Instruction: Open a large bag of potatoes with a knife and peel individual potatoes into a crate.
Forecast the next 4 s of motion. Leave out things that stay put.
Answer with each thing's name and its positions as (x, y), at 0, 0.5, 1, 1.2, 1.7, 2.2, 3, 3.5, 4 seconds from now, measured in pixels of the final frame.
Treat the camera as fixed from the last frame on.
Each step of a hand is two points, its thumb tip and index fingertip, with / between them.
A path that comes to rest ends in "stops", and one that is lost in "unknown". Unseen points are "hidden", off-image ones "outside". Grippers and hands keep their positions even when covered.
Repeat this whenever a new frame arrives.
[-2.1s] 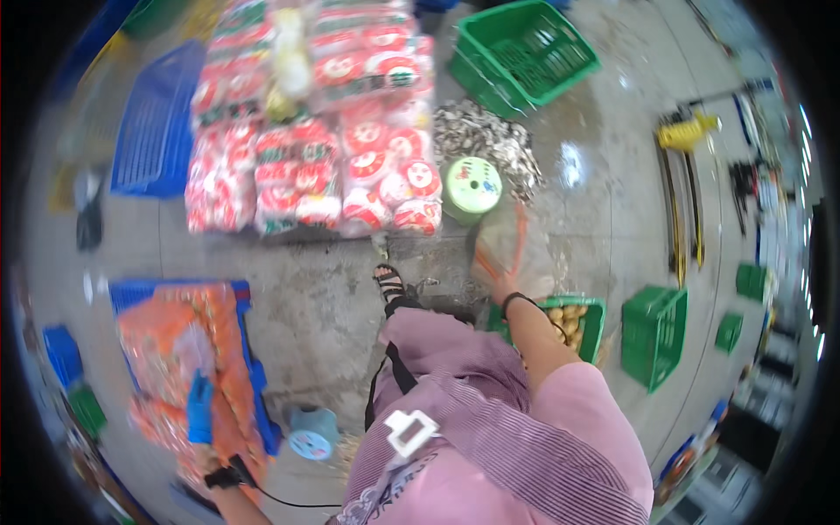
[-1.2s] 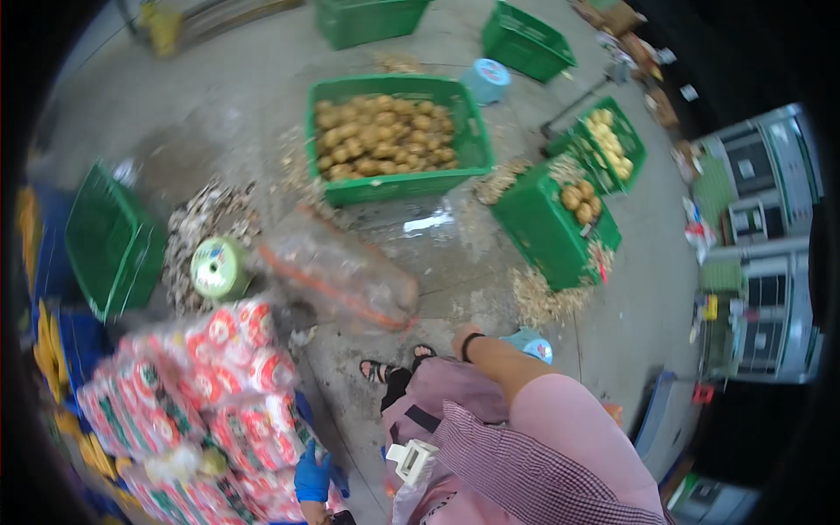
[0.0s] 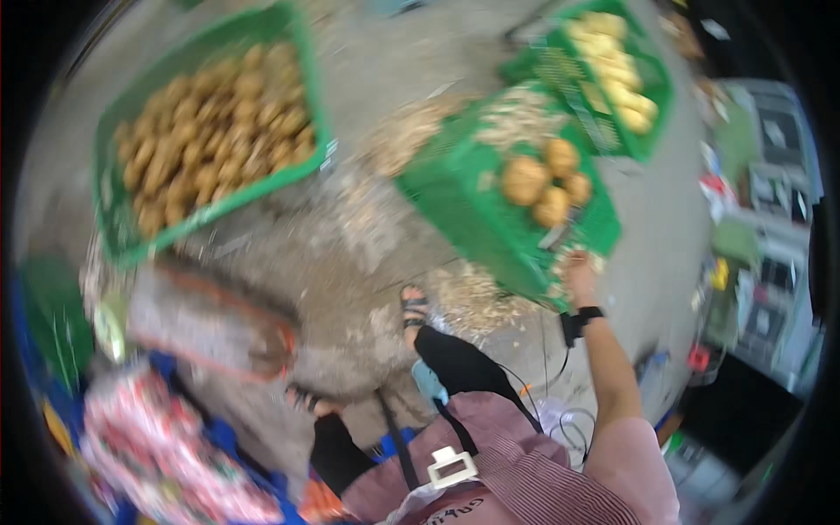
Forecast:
clear plastic potato sack with orange stripes: (210, 319) (209, 323) (222, 303) (222, 293) (227, 291) (229, 285) (225, 282) (231, 283) (242, 275)
large dark-bladed knife: hidden (607, 220) (641, 195) (619, 124) (325, 348) (294, 344) (299, 330) (300, 318) (310, 311)
left hand: (318, 413)/(306, 395) (295, 364)/(287, 364) (302, 335)/(305, 335) (303, 322)/(310, 323) (297, 326)/(291, 325) (303, 319)/(312, 313) (303, 321)/(318, 313) (303, 325)/(314, 315) (321, 312)/(332, 308)
right hand: (566, 259)/(565, 258) (612, 209)/(608, 212) (677, 195)/(679, 186) (637, 172)/(636, 138) (334, 348)/(339, 339) (314, 336)/(302, 328) (308, 318)/(304, 316) (303, 304)/(299, 304) (323, 299)/(318, 294)

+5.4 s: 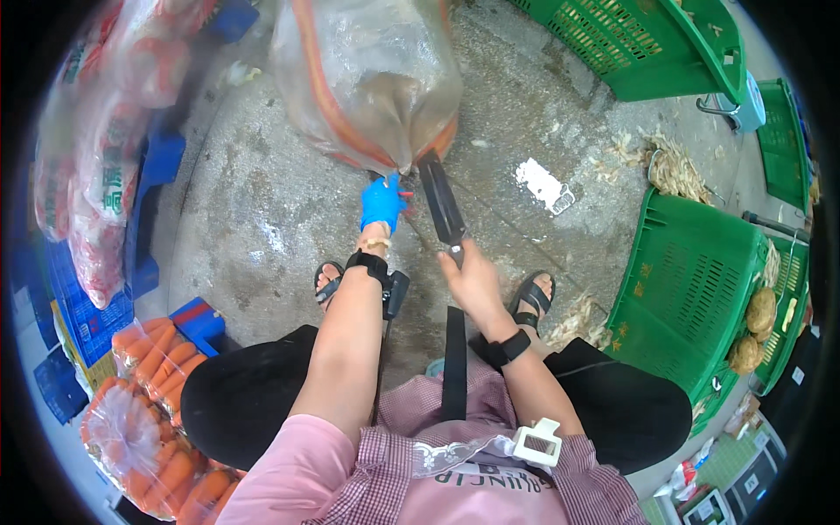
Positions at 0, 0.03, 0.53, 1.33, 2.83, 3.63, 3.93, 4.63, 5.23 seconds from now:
clear plastic potato sack with orange stripes: (367, 76) (364, 77) (353, 42) (352, 38) (349, 29) (360, 35) (352, 34) (356, 44) (359, 75)
large dark-bladed knife: (444, 207) (442, 202) (433, 69) outside (383, 48) (429, 127) (386, 98) (389, 140) (419, 205)
left hand: (399, 173)/(396, 179) (401, 174)/(398, 180) (385, 139)/(391, 123) (426, 164)/(426, 151) (363, 101)/(351, 94) (367, 137)/(362, 94) (345, 129)/(341, 100) (366, 153)/(354, 144) (369, 208)/(371, 201)
right hand: (447, 252)/(464, 243) (443, 247)/(460, 239) (452, 122)/(468, 90) outside/(399, 1) (395, 80)/(412, 73) (450, 180)/(466, 161) (409, 156)/(427, 139) (401, 193)/(416, 180) (430, 251)/(445, 236)

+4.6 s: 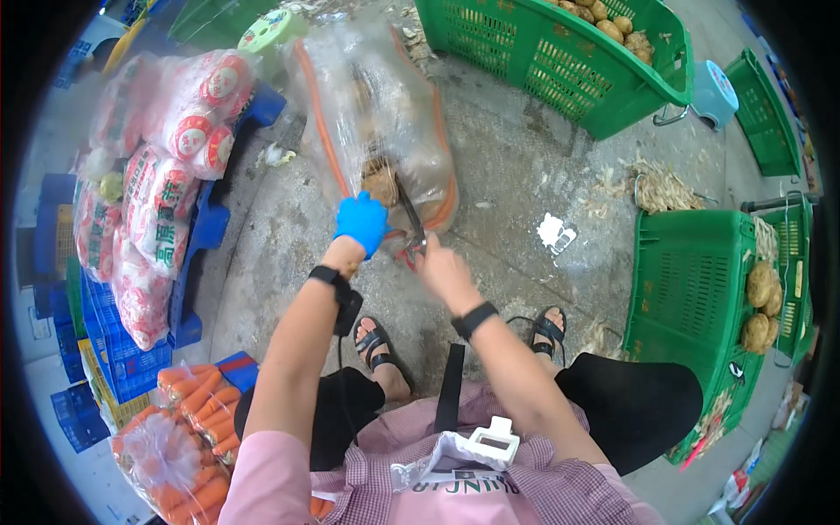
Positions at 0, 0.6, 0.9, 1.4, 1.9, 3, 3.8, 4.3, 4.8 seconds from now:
clear plastic potato sack with orange stripes: (374, 131) (380, 158) (378, 158) (378, 156) (378, 163) (388, 175) stops
large dark-bladed knife: (409, 210) (439, 262) (411, 245) (423, 253) (427, 263) (503, 254) (439, 196) (483, 201) (418, 129)
left hand: (393, 223)/(382, 216) (399, 269)/(400, 263) (402, 265)/(404, 257) (406, 255)/(403, 253) (405, 266)/(403, 262) (423, 234)/(426, 206) (412, 221)/(398, 207) (352, 192)/(356, 164) (340, 144)/(336, 142)
right hand: (424, 253)/(435, 242) (451, 299)/(463, 286) (430, 288)/(441, 269) (439, 291)/(451, 280) (443, 304)/(455, 294) (525, 290)/(542, 282) (464, 233)/(476, 211) (510, 246)/(518, 218) (476, 144)/(454, 122)

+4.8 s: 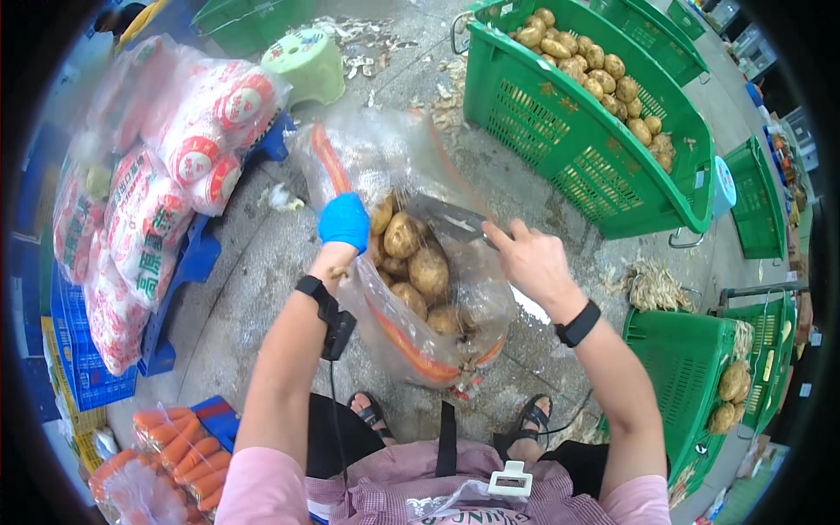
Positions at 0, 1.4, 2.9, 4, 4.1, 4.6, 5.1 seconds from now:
large dark-bladed knife: (457, 220) (419, 163) (441, 149) (493, 156) (481, 160) (525, 274) (455, 388)
left hand: (361, 207)/(356, 202) (374, 181)/(375, 182) (336, 192)/(336, 196) (362, 351)/(349, 337) (359, 344)/(347, 333) (414, 376)/(403, 354) (400, 365)/(393, 357)
right hand: (512, 248)/(496, 222) (481, 164)/(449, 142) (473, 157)/(480, 144) (527, 182)/(530, 174) (517, 189)/(524, 178) (540, 280)/(536, 262) (502, 372)/(500, 358)

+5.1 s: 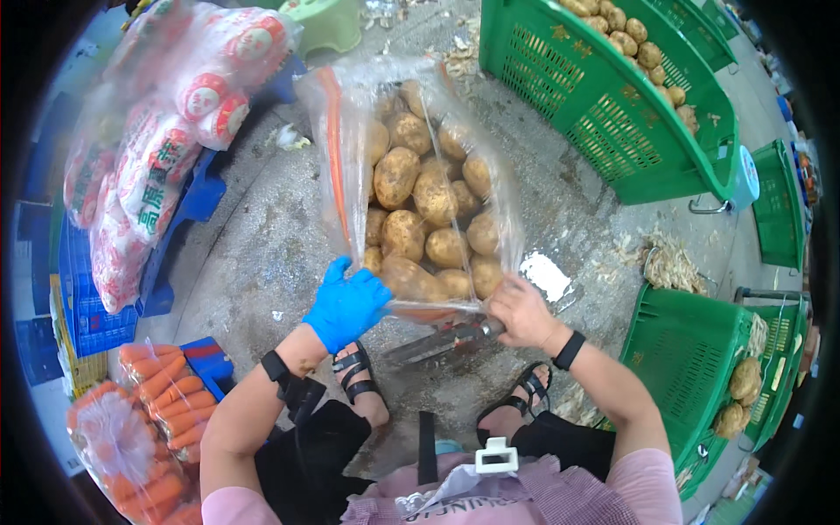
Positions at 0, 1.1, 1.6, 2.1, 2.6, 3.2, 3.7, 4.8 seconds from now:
large dark-bladed knife: (446, 340) (478, 338) (467, 326) (493, 340) (504, 317) (474, 344) (624, 355) hidden
left hand: (387, 307)/(381, 298) (457, 317)/(455, 313) (447, 323)/(455, 320) (475, 307)/(478, 309) (345, 243)/(325, 229) (430, 257)/(454, 247) (370, 280)/(362, 258) unknown
right hand: (499, 329)/(497, 312) (480, 378)/(496, 370) (469, 371)/(484, 365) (498, 375)/(515, 368) (509, 357)/(518, 352) (470, 366)/(466, 361) (618, 418)/(626, 389) unknown

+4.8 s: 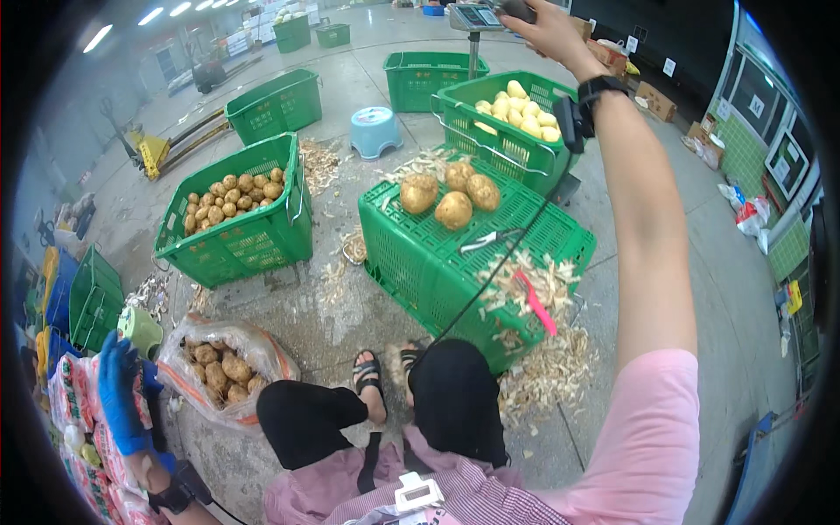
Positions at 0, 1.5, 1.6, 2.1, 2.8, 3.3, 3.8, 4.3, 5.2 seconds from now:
large dark-bladed knife: (514, 9) (562, 218) (556, 227) stops
red peeler: (535, 302) (535, 302) (535, 302) (535, 302) (555, 295) (581, 308) (564, 320) (567, 303) (518, 327)
large oval potato: hidden hidden hidden hidden hidden (256, 377) (242, 365) (431, 283) (495, 333)
left hand: (124, 354)/(122, 331) (341, 416)/(341, 416) (352, 413)/(351, 413) (369, 401)/(366, 405) (314, 399)/(308, 400) (264, 370)/(258, 385) (228, 365)/(242, 357) (410, 263)/(437, 267) (486, 316)/(497, 329)
right hand: (466, 25)/(473, 11) (573, 252)/(591, 237) (556, 304)/(562, 295) (496, 457)/(497, 460) (572, 316)/(579, 310) (584, 322)/(594, 317) (567, 336)/(577, 332) (571, 335)/(569, 331) (519, 355)/(528, 354)

